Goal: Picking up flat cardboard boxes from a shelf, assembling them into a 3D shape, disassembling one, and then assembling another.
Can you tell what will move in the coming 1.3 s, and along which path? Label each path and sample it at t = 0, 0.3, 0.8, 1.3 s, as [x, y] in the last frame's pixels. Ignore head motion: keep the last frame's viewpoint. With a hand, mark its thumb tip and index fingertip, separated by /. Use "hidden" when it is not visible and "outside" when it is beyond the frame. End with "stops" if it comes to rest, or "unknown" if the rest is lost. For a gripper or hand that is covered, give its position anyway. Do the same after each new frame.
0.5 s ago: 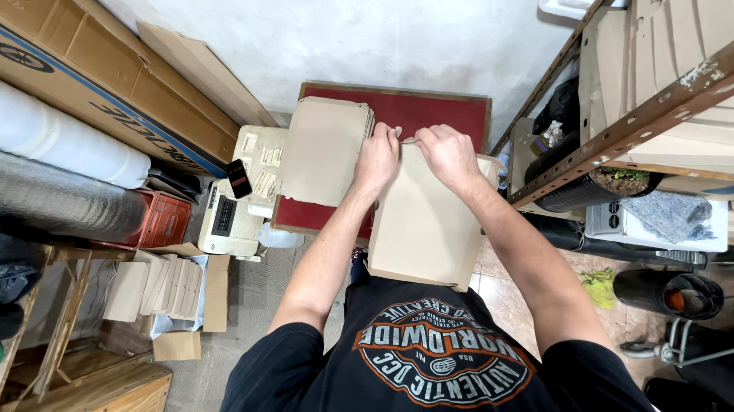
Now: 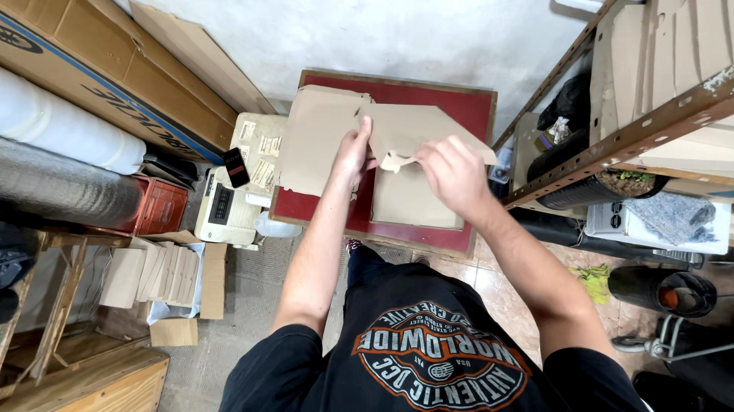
flat beige cardboard box: [422, 137] [420, 120] [398, 143] [342, 150]
left hand: [374, 116]/[376, 131] [386, 132]/[372, 107] [349, 154]/[343, 145] [308, 150]/[291, 126]
right hand: [417, 156]/[417, 155] [404, 200]/[404, 180] [430, 146]/[440, 134] [375, 152]/[389, 142]

